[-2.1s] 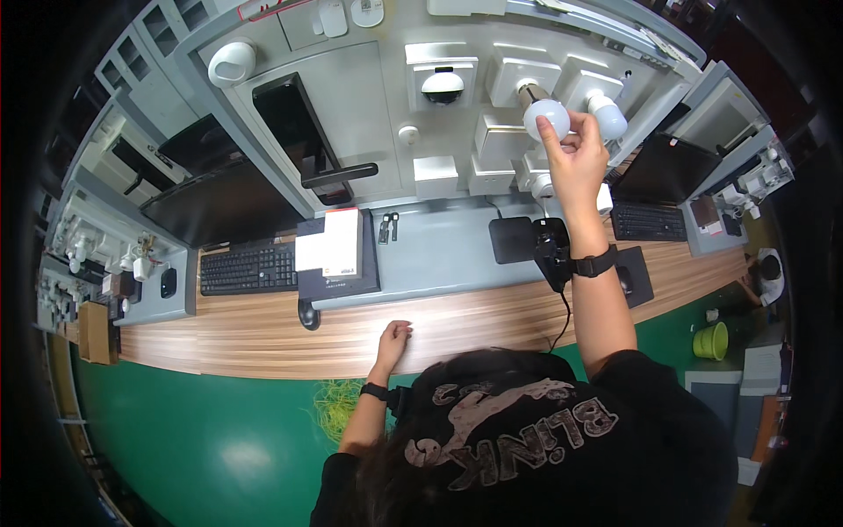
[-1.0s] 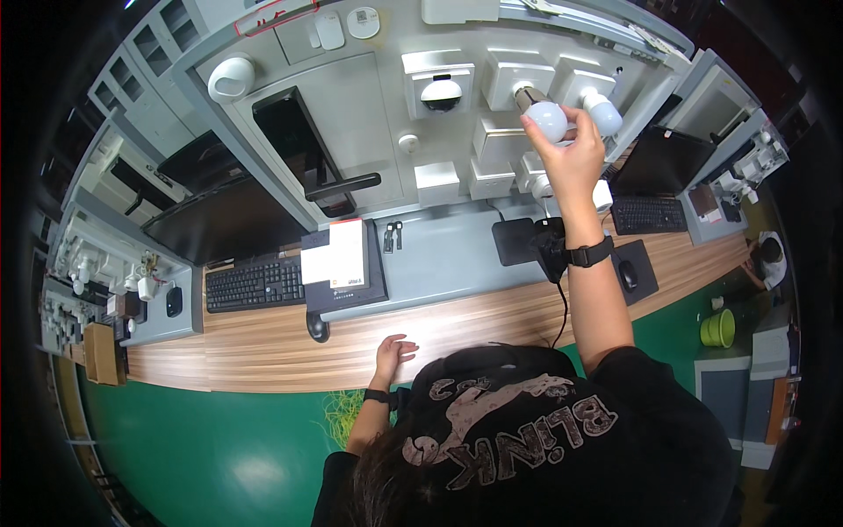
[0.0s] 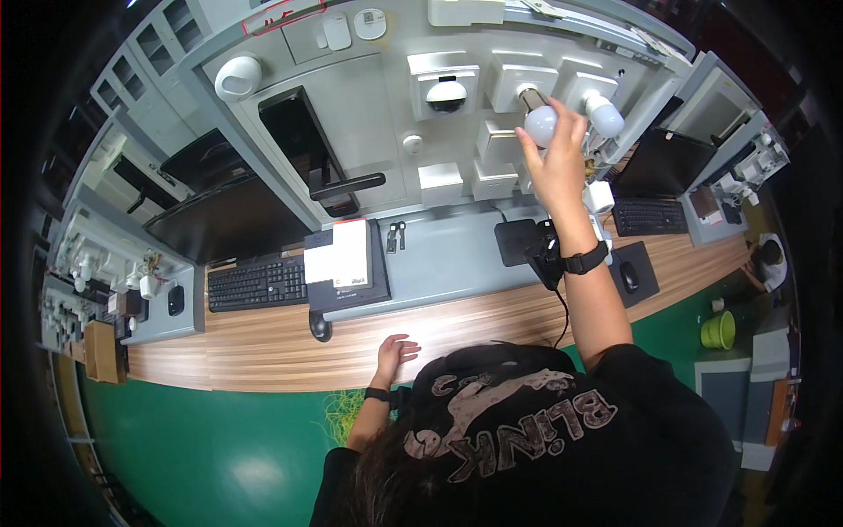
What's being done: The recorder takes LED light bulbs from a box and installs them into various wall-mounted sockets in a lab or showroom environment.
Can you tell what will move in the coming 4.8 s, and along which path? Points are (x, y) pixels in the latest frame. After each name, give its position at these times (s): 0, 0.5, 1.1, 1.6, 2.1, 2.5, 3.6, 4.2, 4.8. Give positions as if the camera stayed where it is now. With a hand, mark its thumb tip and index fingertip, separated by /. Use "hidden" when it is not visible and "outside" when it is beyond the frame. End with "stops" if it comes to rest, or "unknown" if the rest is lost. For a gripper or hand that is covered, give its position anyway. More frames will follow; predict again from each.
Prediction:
left hand: (401, 338)/(406, 333) (400, 339)/(406, 334) (419, 302)/(426, 299) (500, 119)/(514, 122) (520, 98)/(539, 106) (510, 94)/(538, 102) (516, 94)/(532, 101) stops
right hand: (517, 130)/(552, 100) (517, 117)/(555, 93) (524, 132)/(547, 97) (522, 129)/(548, 91) (534, 130)/(557, 96) (532, 129)/(556, 98) (535, 120)/(557, 127) (535, 115)/(562, 121) (528, 134)/(547, 96)

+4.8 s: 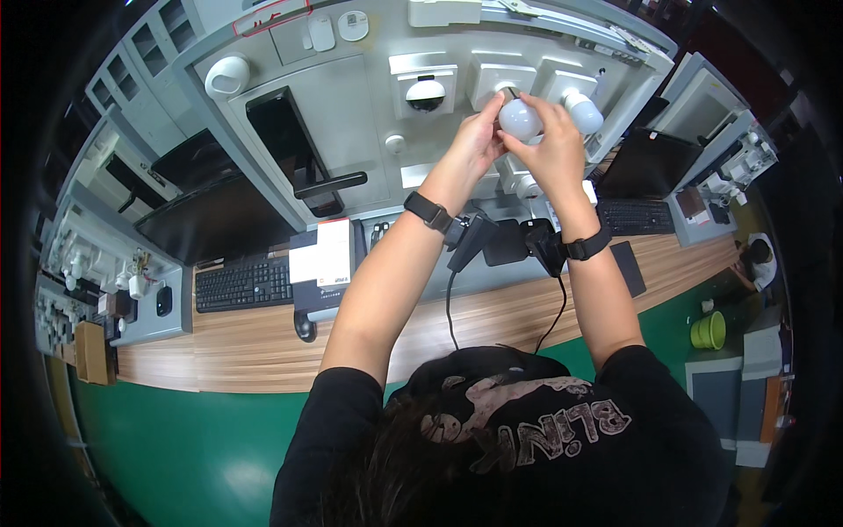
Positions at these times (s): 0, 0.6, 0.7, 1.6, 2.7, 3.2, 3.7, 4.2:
left hand: (497, 89)/(513, 100) (497, 96)/(515, 101) (494, 96)/(511, 97) (494, 91)/(510, 95) (489, 93)/(510, 99) (492, 91)/(510, 99) (494, 90)/(512, 100) (458, 242)/(479, 241)
right hand: (508, 131)/(526, 94) (505, 129)/(532, 93) (503, 134)/(517, 91) (502, 135)/(522, 91) (501, 133)/(521, 97) (499, 131)/(522, 97) (500, 133)/(521, 98) (532, 234)/(537, 219)

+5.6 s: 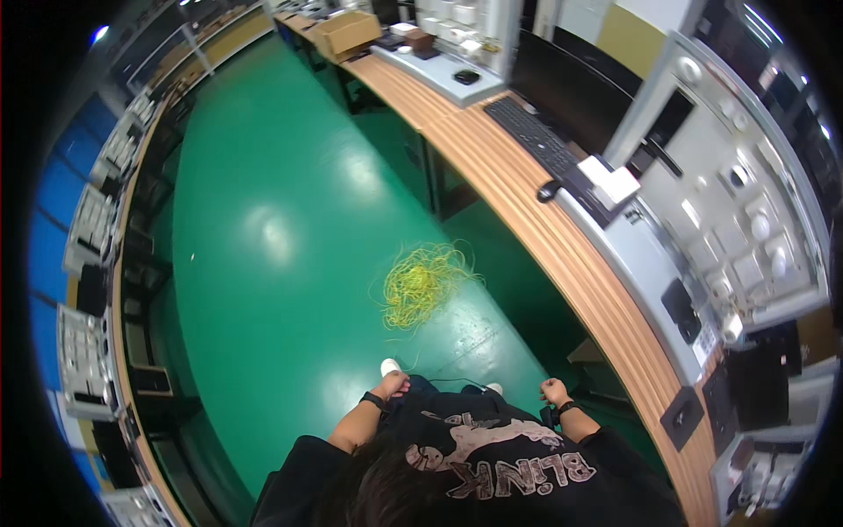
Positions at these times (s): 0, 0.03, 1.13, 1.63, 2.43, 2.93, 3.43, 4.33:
left hand: (408, 372)/(409, 375) (402, 374)/(403, 377) (315, 423)/(322, 422) (277, 385)/(282, 387) (242, 264)/(248, 266) (253, 193)/(257, 197) (275, 129)/(278, 131) (303, 39)/(306, 38)
right hand: (540, 381)/(541, 383) (537, 379)/(537, 381) (377, 299)/(382, 301) (333, 267)/(340, 267) (319, 199)/(325, 202) (316, 129)/(318, 132) (314, 74)/(318, 76) (336, 33)/(339, 33)

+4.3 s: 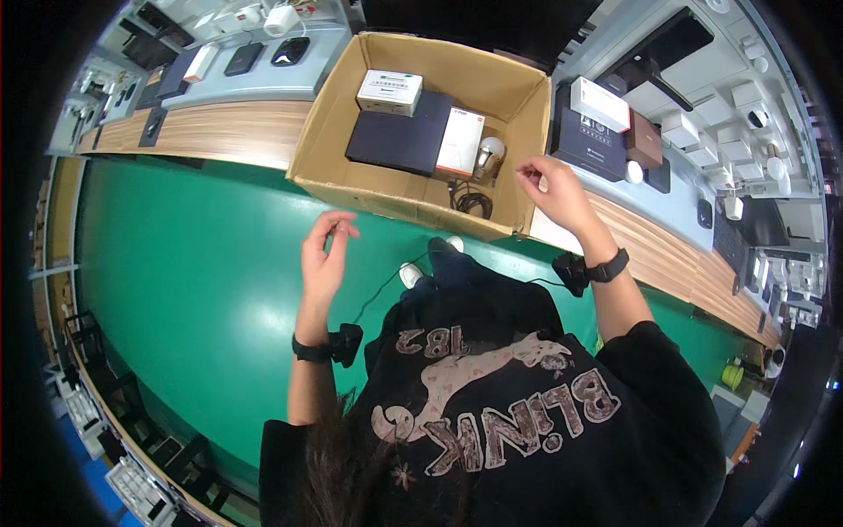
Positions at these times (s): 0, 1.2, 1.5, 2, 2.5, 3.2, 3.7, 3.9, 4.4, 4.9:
white LED bulb with metallic neck: (489, 154) (489, 154) (488, 160) (487, 145) (499, 127) (539, 235) (519, 263) (511, 265) (537, 284) (563, 340)
left hand: (343, 221)/(351, 213) (361, 156)/(362, 153) (373, 154)/(371, 151) (379, 156)/(376, 155) (413, 173)/(420, 171) (468, 229)/(480, 224) (478, 226)/(487, 221) (475, 251)/(497, 241) (508, 262)/(525, 267) (541, 316)/(554, 329)
right hand: (520, 175)/(523, 168) (493, 161)/(500, 156) (484, 163)/(494, 159) (495, 159)/(499, 144) (506, 158)/(514, 136) (526, 261)/(542, 237) (493, 279)/(516, 267) (483, 273)/(507, 267) (509, 284)/(534, 288) (538, 328)/(556, 347)

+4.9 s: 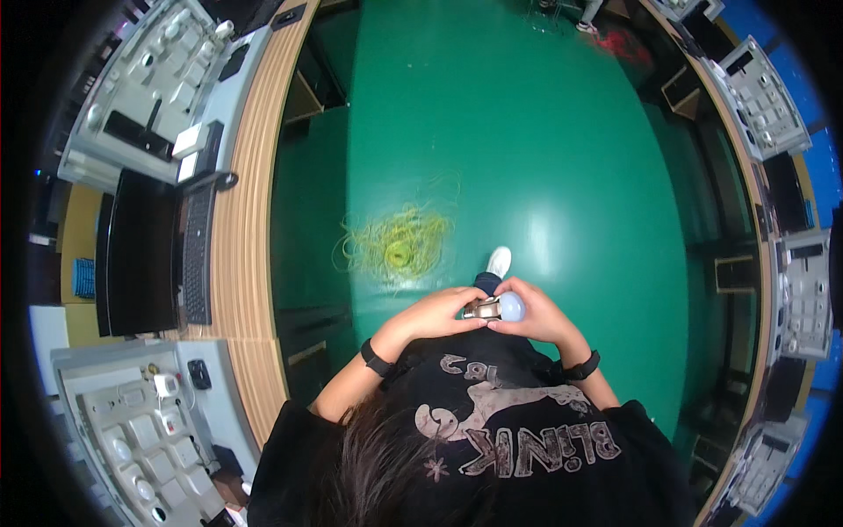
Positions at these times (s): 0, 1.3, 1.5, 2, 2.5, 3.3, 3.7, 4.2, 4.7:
white LED bulb with metallic neck: (501, 308) (426, 36) (410, 23) outside outside outside outside outside outside
left hand: (481, 321)/(484, 296) (413, 37)/(410, 38) (399, 26)/(396, 26) outside/(360, 0) outside outside outside stops
right hand: (494, 321)/(501, 290) (422, 26)/(416, 22) (407, 14)/(400, 10) outside outside outside outside outside outside

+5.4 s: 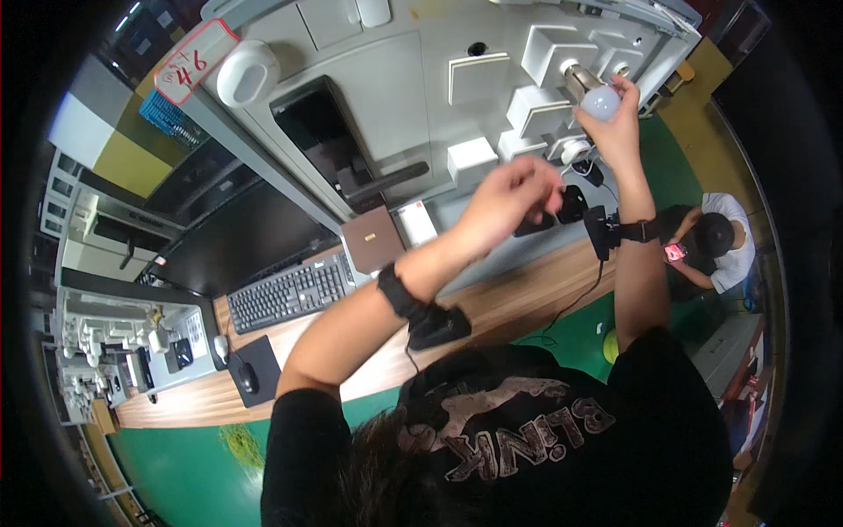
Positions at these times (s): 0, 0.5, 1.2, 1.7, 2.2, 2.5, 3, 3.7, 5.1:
left hand: (544, 175)/(556, 183) (567, 91)/(585, 102) (575, 83)/(592, 94) (580, 81)/(580, 96) (572, 91)/(576, 95) (573, 122)/(576, 113) (509, 153)/(520, 149) (503, 169)/(514, 166) (495, 175)/(505, 174)
right hand: (574, 103)/(611, 75) (573, 101)/(604, 80) (580, 78)/(598, 89) (579, 116)/(598, 78) (591, 88)/(604, 90) (595, 84)/(607, 80) (569, 94)/(600, 71) stops

